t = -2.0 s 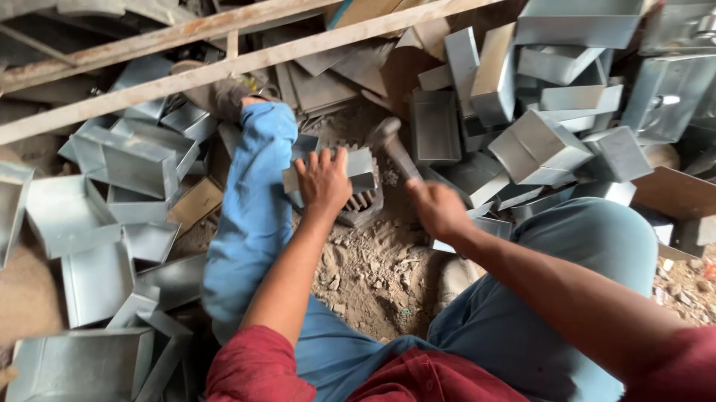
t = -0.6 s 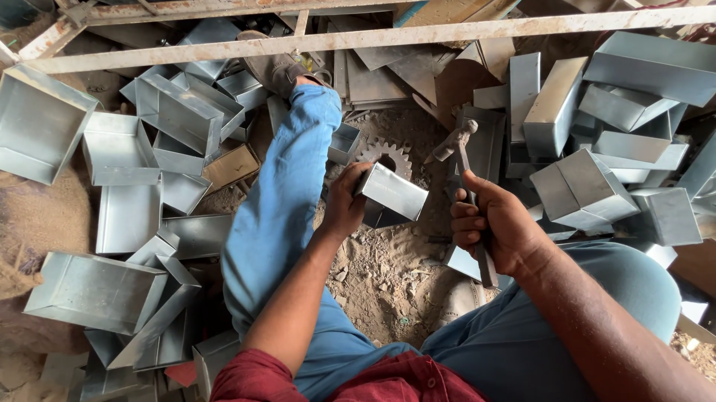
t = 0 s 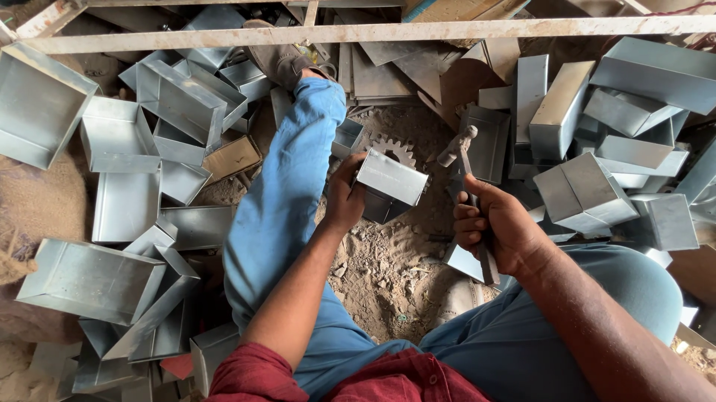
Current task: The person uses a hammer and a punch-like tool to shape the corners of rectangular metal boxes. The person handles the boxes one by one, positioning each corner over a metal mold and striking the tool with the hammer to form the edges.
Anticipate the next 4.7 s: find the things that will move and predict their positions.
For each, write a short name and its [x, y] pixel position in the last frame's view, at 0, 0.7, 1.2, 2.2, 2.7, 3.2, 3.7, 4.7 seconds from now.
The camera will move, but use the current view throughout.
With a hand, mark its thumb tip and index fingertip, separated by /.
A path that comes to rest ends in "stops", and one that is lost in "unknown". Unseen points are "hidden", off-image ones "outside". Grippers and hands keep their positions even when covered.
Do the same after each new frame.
small rectangular sheet-metal box: [388, 188] [377, 181] [372, 179] [367, 176] [357, 174] stops
left hand: [364, 170]/[373, 157] [355, 167]/[364, 152] [352, 162]/[357, 151] [346, 156]/[351, 158] [334, 157]/[336, 152] stops
right hand: [473, 175]/[469, 199] [472, 177]/[467, 200] [471, 179]/[465, 202] [469, 181]/[465, 204] [467, 182]/[464, 205] [466, 184]/[462, 208] [466, 185]/[461, 209] [458, 190]/[456, 210]

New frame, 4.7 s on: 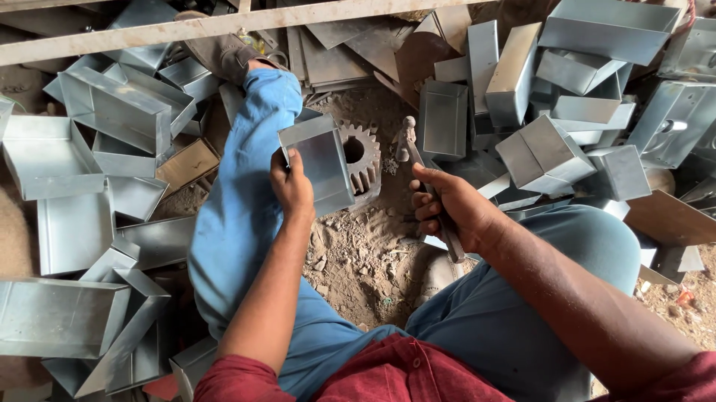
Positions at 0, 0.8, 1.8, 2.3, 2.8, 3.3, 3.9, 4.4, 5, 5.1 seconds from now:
ball-peen hammer: [425, 176] [379, 210] [366, 139] [345, 153] [367, 143] [379, 158] [396, 153] [391, 207] [377, 196] [373, 194]
small rectangular sheet-metal box: [318, 165] [318, 162] [327, 198] [324, 207] [328, 195] [313, 190] [320, 153] [337, 163] stops
left hand: [292, 149]/[295, 147] [290, 147]/[290, 141] [315, 182]/[313, 171] [321, 189]/[320, 173] [302, 192]/[266, 164] [270, 173]/[262, 155] [313, 114]/[308, 99] [377, 125]/[357, 114] [378, 137]/[361, 128] [381, 139]/[364, 133]
right hand: [420, 166]/[421, 186] [361, 208]/[376, 223] [359, 121]/[363, 135] [339, 225]/[340, 174] [359, 177]/[362, 166] [357, 177]/[370, 136] [399, 158]/[399, 180] [401, 219]/[402, 239] [380, 206]/[384, 224] [377, 205]/[380, 224]

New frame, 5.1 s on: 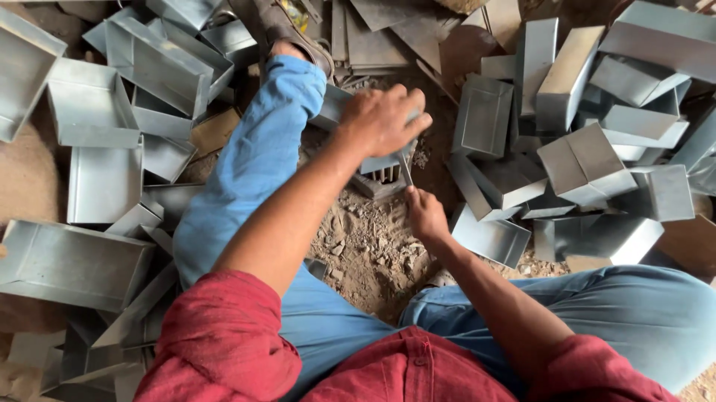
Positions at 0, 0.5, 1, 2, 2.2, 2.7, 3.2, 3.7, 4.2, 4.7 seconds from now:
ball-peen hammer: [407, 176] [408, 177] [406, 176] [404, 179] [411, 175] [405, 182] [410, 199] [455, 152] [440, 179] [443, 173]
small rectangular sheet-metal box: [384, 138] [391, 139] [388, 137] [389, 136] [389, 136] [395, 137] [365, 132] [372, 181] [360, 162] [390, 136]
left hand: [429, 119]/[411, 111] [435, 115]/[421, 103] [432, 115]/[417, 103] [445, 122]/[424, 95] [441, 120]/[417, 102] [446, 126]/[425, 105] [368, 118]/[354, 99] [320, 138]/[331, 132] [354, 124]/[342, 119] [435, 106]/[413, 91]
right hand: [411, 187]/[410, 207] [411, 188]/[411, 209] [409, 187]/[408, 205] [405, 186]/[405, 206] [412, 183]/[412, 201] [410, 187]/[412, 208] [412, 218]/[419, 227] [424, 198]/[438, 167] [432, 191]/[438, 187] [445, 191]/[435, 203]

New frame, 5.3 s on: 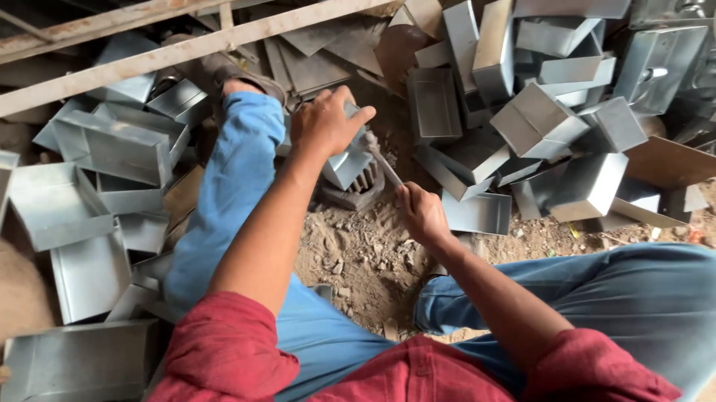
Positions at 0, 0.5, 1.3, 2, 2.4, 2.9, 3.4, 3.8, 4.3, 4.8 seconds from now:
ball-peen hammer: [392, 175] [390, 186] [427, 182] [410, 200] [383, 185] [390, 200] [435, 177] [429, 185] [417, 182] [396, 129]
small rectangular sheet-metal box: [345, 151] [350, 152] [357, 167] [350, 162] [349, 156] [342, 161] [298, 167] [318, 158] stops
left hand: [379, 113]/[354, 103] [384, 119]/[360, 102] [384, 143]/[360, 124] [375, 138]/[360, 120] [380, 138]/[365, 119] [367, 144]/[353, 120] [258, 143]/[277, 129] [295, 173]/[298, 140] [348, 166]/[342, 125] [338, 167]/[344, 131]
right hand: [401, 189]/[405, 202] [398, 194]/[399, 204] [427, 191]/[423, 198] [419, 221]/[417, 193] [399, 213]/[387, 182] [402, 221]/[405, 191] [434, 200]/[439, 188] [430, 207]/[435, 195] [424, 204]/[428, 174] [406, 158]/[400, 126]

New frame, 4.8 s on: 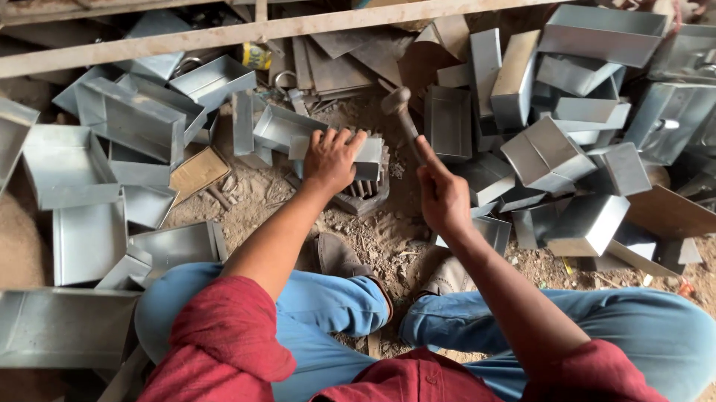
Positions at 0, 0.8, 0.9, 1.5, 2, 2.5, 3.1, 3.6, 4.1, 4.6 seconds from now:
ball-peen hammer: [415, 143] [435, 188] [445, 191] [451, 115] [400, 111] [481, 104] [415, 140] [425, 156] [409, 204] [406, 207]
small rectangular sheet-metal box: [337, 156] [358, 169] [363, 181] [384, 146] [392, 151] [356, 149] [355, 152] [372, 161] [361, 203] [349, 180]
left hand: [351, 169]/[362, 134] [348, 166]/[362, 143] [353, 163]/[368, 145] [363, 152]/[355, 127] [369, 155]/[359, 129] [332, 141]/[333, 127] [333, 143]/[333, 132] [341, 153]/[348, 154] [334, 199]/[303, 163] [302, 156]/[300, 138]
right hand: [419, 173]/[419, 140] [433, 208]/[444, 184] [440, 212]/[452, 188] [464, 166]/[464, 120] [415, 153]/[399, 110] [487, 155]/[494, 108] [427, 171]/[424, 135] [399, 189]/[430, 143] [397, 197]/[398, 202] [392, 193]/[389, 202]

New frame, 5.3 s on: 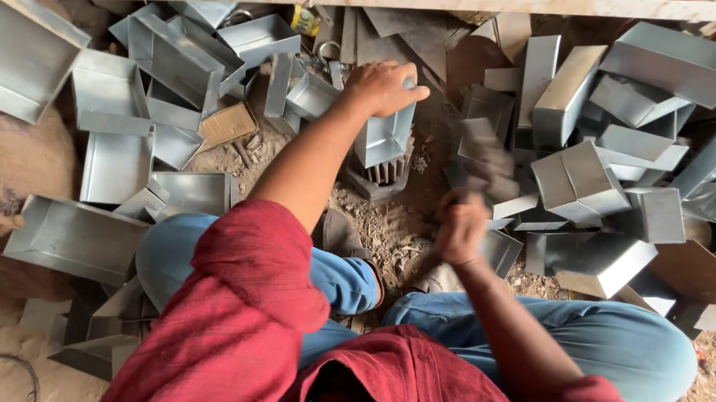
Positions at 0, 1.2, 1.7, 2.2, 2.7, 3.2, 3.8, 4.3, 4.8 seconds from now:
ball-peen hammer: [475, 190] [405, 175] [401, 183] [407, 185] [410, 190] [447, 171] [446, 177] [494, 151] [442, 143]
small rectangular sheet-metal box: [384, 125] [380, 128] [386, 132] [388, 130] [364, 128] [370, 181] [379, 212] [374, 126] [378, 126]
left hand: [428, 92]/[410, 78] [414, 128]/[406, 101] [422, 131]/[414, 104] [426, 119]/[417, 93] [378, 110]/[367, 94] [336, 137]/[347, 130] [378, 192]/[395, 174] [381, 123]/[405, 101] [373, 116]/[405, 99]
right hand: [456, 203]/[443, 200] [410, 196]/[413, 209] [405, 196]/[408, 211] [412, 200]/[413, 215] [413, 208]/[414, 218] [419, 204]/[431, 192] [401, 214]/[423, 197] [480, 186]/[502, 151] [447, 173]/[454, 137]

